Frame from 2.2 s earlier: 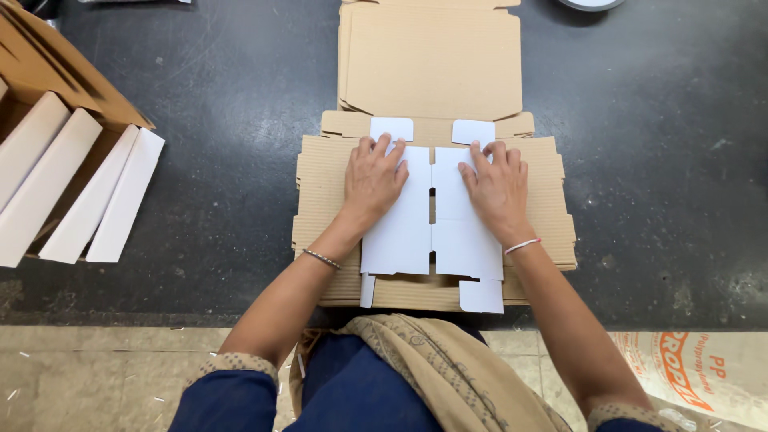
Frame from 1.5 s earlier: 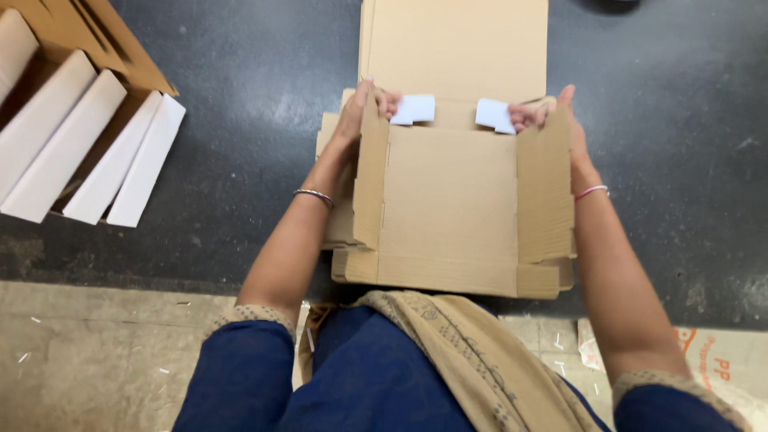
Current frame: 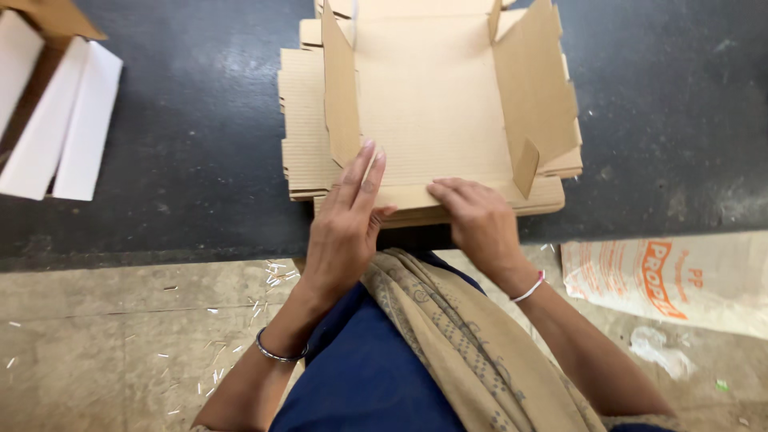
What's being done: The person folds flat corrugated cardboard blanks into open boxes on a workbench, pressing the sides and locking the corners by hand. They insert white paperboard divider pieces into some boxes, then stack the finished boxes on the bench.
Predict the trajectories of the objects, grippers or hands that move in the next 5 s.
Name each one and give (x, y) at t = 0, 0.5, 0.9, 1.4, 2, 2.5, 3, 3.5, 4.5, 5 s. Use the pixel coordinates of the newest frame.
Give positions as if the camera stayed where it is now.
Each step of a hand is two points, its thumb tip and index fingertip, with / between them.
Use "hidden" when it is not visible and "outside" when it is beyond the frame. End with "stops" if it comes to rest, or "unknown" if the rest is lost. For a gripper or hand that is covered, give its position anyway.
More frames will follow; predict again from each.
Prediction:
brown and white folding cardboard box: (430, 102) (431, 96) (434, 110) (436, 117) (449, 118) (438, 121) (453, 102) (465, 93) (381, 92) (394, 103)
left hand: (384, 201)/(377, 158) outside/(337, 12) (323, 14)/(362, 28) (350, 50)/(339, 35) (386, 74)/(361, 59) (373, 89)/(348, 51) (409, 170)/(401, 138) (429, 167)/(410, 137) (422, 192)/(422, 173) (427, 215)/(397, 175)
right hand: (452, 200)/(435, 184) (457, 179)/(446, 176) (456, 188)/(440, 181) (436, 211)/(398, 181) (421, 207)/(419, 199) (385, 185)/(402, 162) (428, 180)/(432, 156) (426, 173)/(439, 169) (492, 129)/(487, 123) (503, 154)/(480, 130)

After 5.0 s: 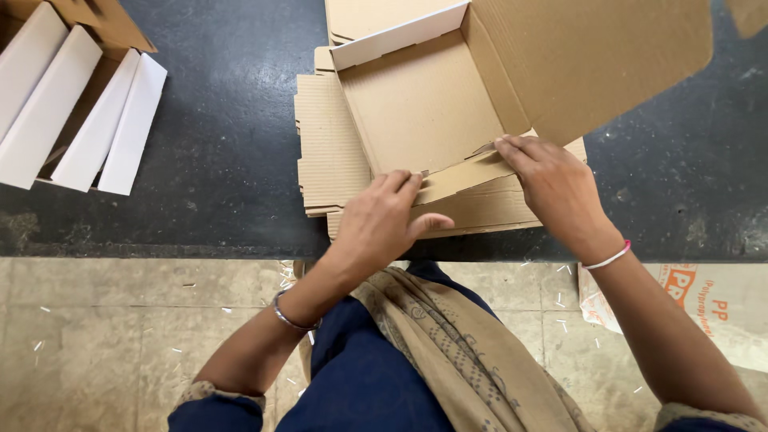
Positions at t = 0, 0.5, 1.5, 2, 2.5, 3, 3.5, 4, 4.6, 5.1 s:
brown and white folding cardboard box: (418, 110) (423, 107) (422, 94) (422, 105) (422, 94) (291, 125) (213, 144) (201, 121) (193, 137) (193, 137)
stack of flat cardboard blanks: (432, 150) (432, 150) (432, 150) (432, 150) (432, 150) (432, 150) (432, 150) (432, 150) (426, 143) (498, 169)
left hand: (444, 221)/(416, 181) (429, 207)/(425, 184) (418, 165)/(423, 132) (462, 164)/(437, 162) (464, 153)/(439, 150) (351, 198)/(346, 179) (287, 166)/(282, 157) (283, 128)/(277, 123) (324, 182)/(294, 156) (356, 193)/(342, 172)
right hand: (523, 164)/(501, 140) (523, 166)/(492, 150) (498, 122)/(475, 107) (474, 165)/(463, 147) (461, 155)/(472, 136) (455, 195)/(461, 159) (462, 174)/(469, 150) (463, 168)/(474, 154) (540, 140)/(583, 123) (592, 171)/(608, 158)

